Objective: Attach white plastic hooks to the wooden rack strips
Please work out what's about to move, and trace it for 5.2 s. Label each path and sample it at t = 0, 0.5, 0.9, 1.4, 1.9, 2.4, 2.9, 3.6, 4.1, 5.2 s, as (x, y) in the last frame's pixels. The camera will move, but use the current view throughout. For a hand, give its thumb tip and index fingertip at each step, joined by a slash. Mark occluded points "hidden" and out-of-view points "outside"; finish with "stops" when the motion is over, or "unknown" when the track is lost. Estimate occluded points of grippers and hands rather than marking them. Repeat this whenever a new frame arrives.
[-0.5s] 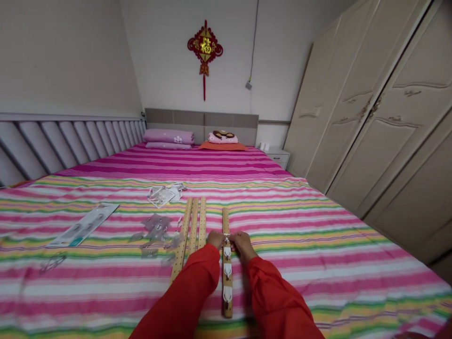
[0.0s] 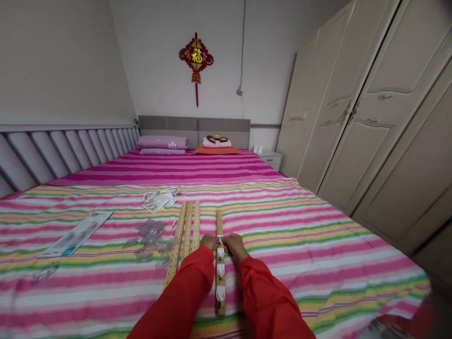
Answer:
white plastic hook: hidden hidden hidden hidden (183, 221) (213, 240) (218, 238) (219, 239) (221, 236) (220, 231)
right hand: (219, 237)/(224, 241) (220, 244)/(224, 248) (223, 237)/(226, 248) (224, 236)/(226, 247) (226, 237)/(227, 246) (219, 239)/(217, 233) (221, 238)/(219, 238) (222, 240)/(216, 240) (224, 231)/(224, 230) (222, 231)/(221, 229)

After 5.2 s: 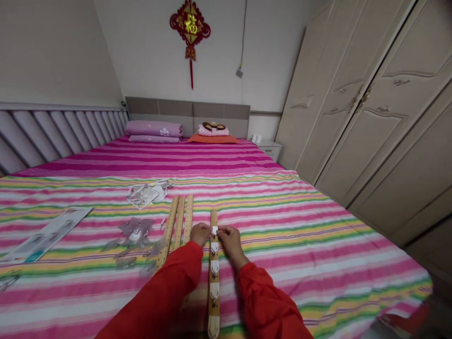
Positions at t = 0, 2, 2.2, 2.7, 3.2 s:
left hand: (216, 229)/(213, 230) (192, 217)/(191, 219) (166, 221)/(168, 216) (161, 218)/(162, 219) (203, 231)/(198, 222)
right hand: (217, 231)/(216, 228) (220, 223)/(222, 236) (221, 222)/(222, 235) (222, 223)/(222, 234) (218, 226)/(217, 228)

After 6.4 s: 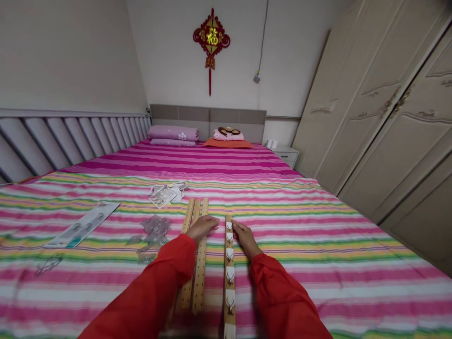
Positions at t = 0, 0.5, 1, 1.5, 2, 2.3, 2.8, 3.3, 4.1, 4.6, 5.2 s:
clear adhesive hook: hidden hidden (168, 232) (186, 228) (217, 236) (222, 241) (225, 232) (231, 223) (231, 212) (229, 216) (229, 218)
right hand: (232, 223)/(230, 221) (233, 227)/(233, 226) (233, 228)/(233, 226) (236, 226)/(237, 230) (215, 241)/(218, 229) (221, 245)/(219, 237) (229, 239)/(227, 231) (234, 224)/(232, 228) (233, 213)/(234, 215) (233, 217)/(232, 218) (231, 219)/(228, 213)

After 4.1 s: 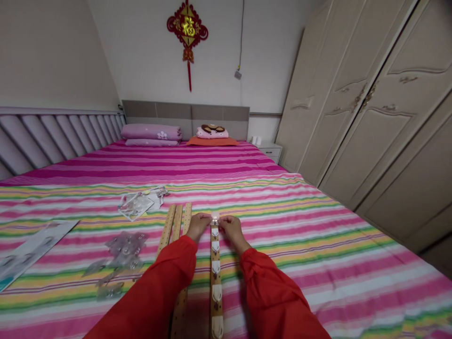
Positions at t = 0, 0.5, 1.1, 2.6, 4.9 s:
wooden rack strip with white hooks: (215, 264) (215, 264) (215, 264) (215, 264) (311, 256)
clear adhesive hook: (215, 219) (215, 222) (215, 224) (287, 211) (287, 211)
left hand: (215, 218)/(212, 217) (212, 222)/(211, 220) (214, 225)/(214, 221) (194, 277)/(196, 267) outside

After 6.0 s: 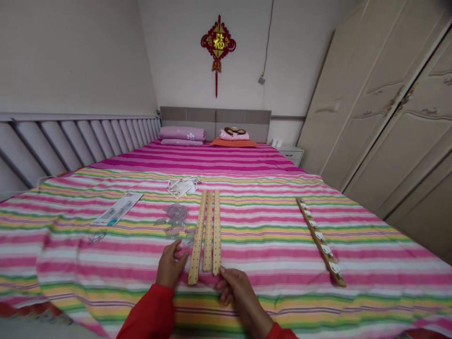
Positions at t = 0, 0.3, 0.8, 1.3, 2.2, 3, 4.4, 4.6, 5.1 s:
perforated wooden strip: (217, 230) (218, 230) (229, 243) stops
clear adhesive hook: (186, 242) (186, 244) (184, 248) (189, 246) (238, 294) (235, 279) (231, 281) (231, 278) (226, 271)
left hand: (188, 249)/(182, 239) (190, 247)/(184, 239) (191, 247)/(185, 242) (186, 247)/(193, 247) (235, 290)/(240, 302) (227, 273)/(230, 278) (234, 278)/(229, 285) (233, 277)/(228, 283) (228, 268)/(227, 272)
right hand: (220, 265)/(219, 278) (222, 264)/(223, 279) (241, 290)/(235, 302) (248, 282)/(244, 288) (243, 286)/(243, 295) (236, 267)/(241, 276) (229, 265)/(237, 278) (229, 262)/(236, 275) (235, 254)/(232, 271)

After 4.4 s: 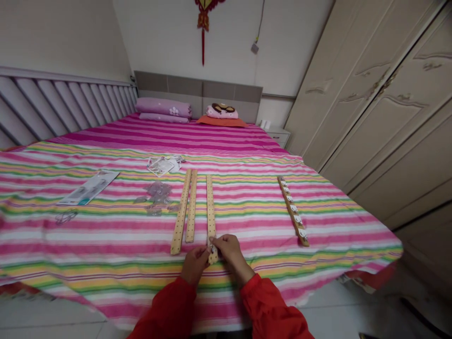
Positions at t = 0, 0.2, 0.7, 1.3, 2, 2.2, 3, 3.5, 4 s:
clear adhesive hook: (212, 250) (211, 247) (207, 241) (207, 240) (207, 240) (207, 240) hidden hidden hidden
clear adhesive hook: hidden hidden hidden (151, 211) (147, 212) (143, 218) (202, 240) (212, 246) (214, 267)
left hand: (214, 247)/(210, 253) (213, 246)/(209, 251) (210, 239)/(209, 242) (202, 246)/(200, 257) (149, 213)/(148, 211) (148, 218)/(146, 218) (185, 247)/(191, 247) (202, 258)/(208, 259) (207, 266)/(207, 267)
right hand: (211, 236)/(218, 247) (211, 234)/(217, 244) (216, 226)/(213, 241) (220, 242)/(213, 252) (224, 243)/(217, 250) (223, 243)/(215, 250) (223, 232)/(213, 240) (224, 234)/(215, 237) (217, 260)/(217, 262)

